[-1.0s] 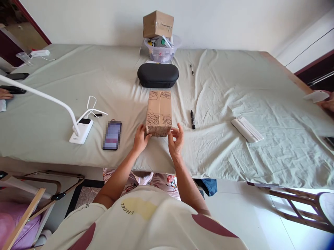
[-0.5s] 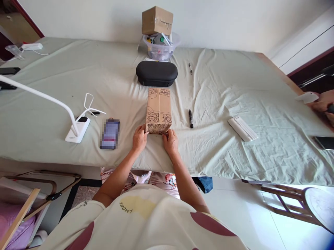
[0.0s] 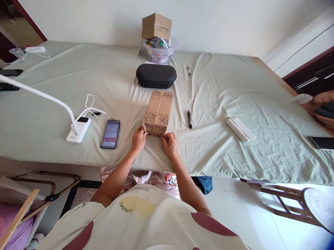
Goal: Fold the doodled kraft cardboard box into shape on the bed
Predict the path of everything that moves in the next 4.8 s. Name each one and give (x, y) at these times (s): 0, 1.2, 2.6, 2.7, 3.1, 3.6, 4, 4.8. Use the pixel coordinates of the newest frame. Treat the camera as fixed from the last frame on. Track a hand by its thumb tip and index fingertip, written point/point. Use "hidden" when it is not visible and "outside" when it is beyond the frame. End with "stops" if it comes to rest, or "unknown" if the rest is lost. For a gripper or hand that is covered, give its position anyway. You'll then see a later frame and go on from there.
left hand: (145, 132)/(147, 129) (162, 129)/(159, 120) (155, 130)/(153, 117) (152, 129)/(147, 116) (146, 128)/(140, 117) (143, 125)/(139, 117) (139, 129)/(137, 121) (151, 131)/(153, 124)
right hand: (163, 138)/(162, 138) (169, 135)/(169, 128) (174, 118)/(182, 110) (174, 118)/(181, 110) (171, 121)/(177, 112) (170, 124)/(177, 114) (177, 128)/(180, 123) (157, 131)/(155, 122)

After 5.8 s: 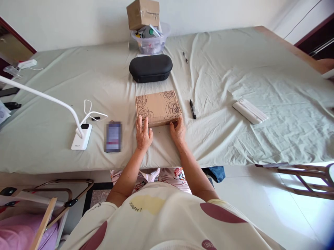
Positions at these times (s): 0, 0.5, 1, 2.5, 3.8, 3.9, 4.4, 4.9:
left hand: (149, 128)/(146, 118) (146, 130)/(139, 121) (149, 130)/(148, 123) (160, 124)/(164, 114) (150, 126)/(141, 117) (149, 126)/(141, 117) (152, 128)/(145, 119) (155, 128)/(150, 121)
right hand: (171, 123)/(176, 112) (177, 121)/(188, 112) (180, 123)/(183, 114) (166, 123)/(168, 112) unknown

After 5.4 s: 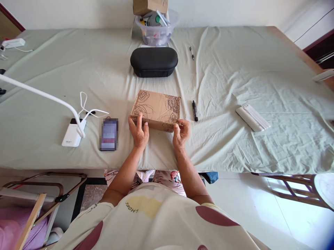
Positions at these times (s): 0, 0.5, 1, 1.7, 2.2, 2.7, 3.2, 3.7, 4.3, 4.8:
doodled kraft cardboard box: (156, 110) (155, 107) (156, 107) (157, 105) (158, 102) (156, 105) stops
left hand: (146, 122)/(140, 114) (156, 133)/(154, 121) (155, 130)/(154, 121) (148, 125)/(146, 114) (147, 126)/(143, 117) (153, 127)/(140, 119) (147, 126)/(135, 117) (157, 121)/(152, 114) (157, 117)/(157, 110) (159, 115)/(159, 111)
right hand: (176, 124)/(176, 121) (159, 129)/(156, 126) (177, 117)/(176, 113) (176, 118)/(176, 113) (170, 126)/(171, 120) (158, 126)/(170, 117) (165, 126)/(165, 122) (162, 129)/(163, 129) (162, 129)/(163, 128) (166, 125)/(167, 122)

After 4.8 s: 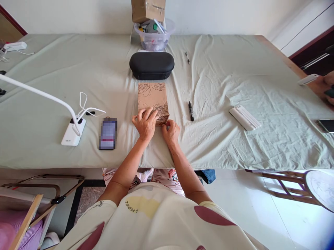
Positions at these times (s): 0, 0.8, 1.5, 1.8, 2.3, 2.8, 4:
thick black marker: (191, 111) (191, 111) (191, 111) (191, 111) (187, 112) (188, 112) (170, 131)
right hand: (164, 125)/(165, 122) (161, 116)/(162, 108) (168, 115)/(167, 106) (184, 112)/(189, 106) (185, 115)/(182, 112) (191, 111)/(188, 105) (166, 131)/(167, 127)

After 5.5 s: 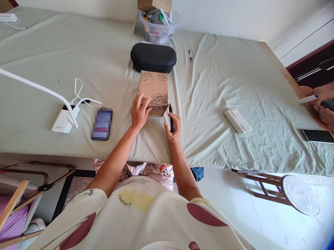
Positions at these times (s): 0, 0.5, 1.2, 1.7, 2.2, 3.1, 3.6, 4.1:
smartphone with lit screen: (102, 124) (102, 124) (109, 126) (147, 131) (152, 125) (128, 124) (108, 122) (105, 122)
left hand: (150, 107)/(150, 99) (126, 115)/(116, 105) (116, 128)/(103, 121) (154, 134)/(139, 120) (162, 128)/(140, 115) (139, 127)/(117, 115) (116, 125)/(99, 113) (135, 116)/(124, 103)
right hand: (166, 122)/(169, 114) (169, 120)/(175, 113) (174, 120)/(177, 114) (160, 141)/(153, 129) (155, 146)/(152, 142) (167, 125)/(164, 121) (164, 112)/(172, 99) (162, 114)/(164, 103)

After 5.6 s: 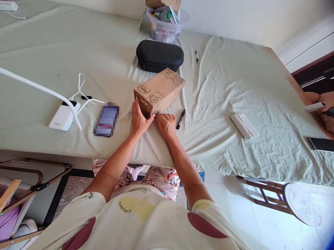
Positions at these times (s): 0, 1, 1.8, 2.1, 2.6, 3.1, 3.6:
doodled kraft cardboard box: (159, 91) (165, 99) (161, 97) (160, 95) (164, 98) stops
left hand: (153, 115)/(136, 98) (151, 116)/(140, 94) (155, 117)/(132, 97) (153, 112)/(133, 97) (143, 110)/(140, 103) (143, 114)/(139, 110) (155, 116)/(134, 99)
right hand: (157, 118)/(155, 118) (170, 114)/(193, 102) (161, 116)/(181, 103) (170, 115)/(182, 104) (180, 113)/(182, 109) (171, 117)/(176, 112) (163, 115)/(185, 104)

